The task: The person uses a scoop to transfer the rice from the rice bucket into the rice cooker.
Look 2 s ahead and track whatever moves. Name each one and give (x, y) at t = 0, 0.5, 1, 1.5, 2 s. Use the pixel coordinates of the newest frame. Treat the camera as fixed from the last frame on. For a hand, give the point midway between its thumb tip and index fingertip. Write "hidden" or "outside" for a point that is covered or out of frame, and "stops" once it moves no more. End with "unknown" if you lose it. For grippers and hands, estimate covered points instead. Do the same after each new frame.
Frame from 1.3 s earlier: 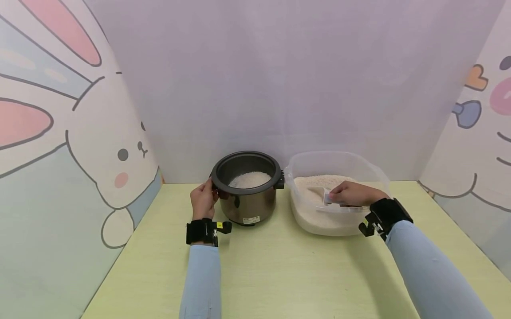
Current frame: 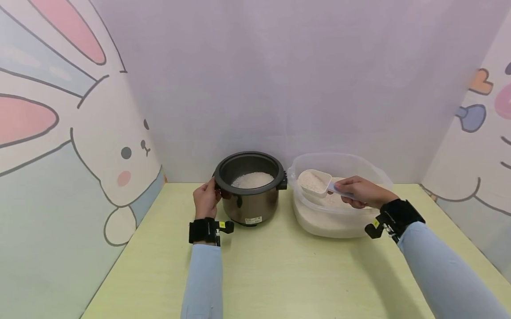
white plastic rice scoop: (319, 184) (320, 173) (301, 158) (287, 150) (280, 145)
right hand: (334, 189) (334, 179) (313, 168) (304, 165) (293, 163)

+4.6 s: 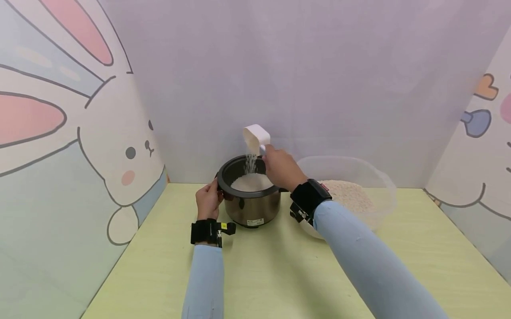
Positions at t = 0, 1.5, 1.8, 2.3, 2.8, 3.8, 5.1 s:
white plastic rice scoop: hidden (255, 150) (255, 157) (273, 148) (315, 151) (352, 182) (343, 191)

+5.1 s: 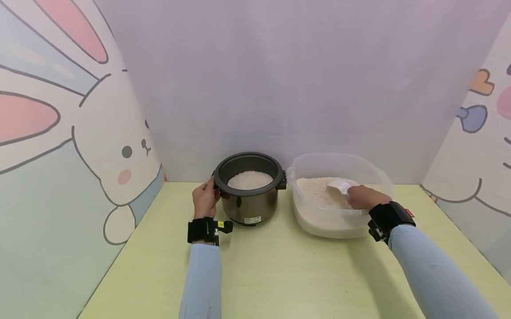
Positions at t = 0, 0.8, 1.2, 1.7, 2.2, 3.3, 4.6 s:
white plastic rice scoop: (340, 188) (330, 196) (330, 197) (328, 200) (325, 200) (323, 193) (310, 150)
right hand: (352, 201) (348, 203) (344, 205) (338, 205) (339, 205) (339, 196) (321, 160)

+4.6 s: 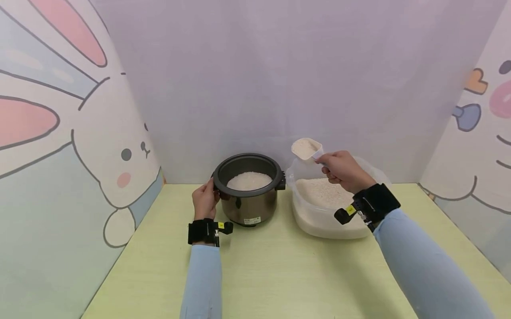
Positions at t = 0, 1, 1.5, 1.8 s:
white plastic rice scoop: (309, 151) (278, 148) stops
right hand: (319, 160) (288, 163) (286, 162) (284, 163)

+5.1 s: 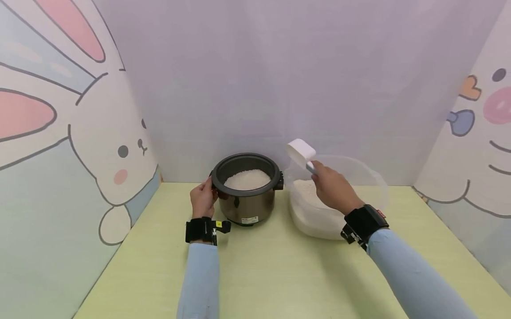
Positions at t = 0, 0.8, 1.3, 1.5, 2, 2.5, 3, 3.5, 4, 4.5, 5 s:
white plastic rice scoop: (302, 153) (345, 174) (344, 184) (340, 188) (334, 194) (328, 197) (324, 199) (322, 202) (320, 202) (317, 197) (317, 192)
right hand: (314, 170) (355, 192) (355, 200) (353, 202) (346, 204) (342, 207) (339, 208) (334, 208) (335, 207) (336, 201) (338, 195)

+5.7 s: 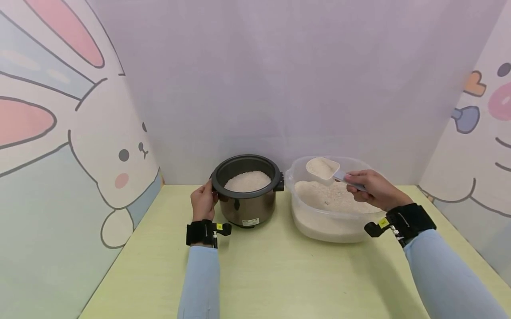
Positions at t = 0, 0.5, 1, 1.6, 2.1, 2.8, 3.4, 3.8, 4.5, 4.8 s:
white plastic rice scoop: (325, 171) (326, 156) (305, 148) (282, 153) (278, 151) (277, 153) (269, 152) (263, 149) (249, 149) (245, 150)
right hand: (345, 179) (339, 163) (313, 160) (288, 166) (283, 163) (281, 166) (274, 166) (269, 164) (261, 166) (259, 168)

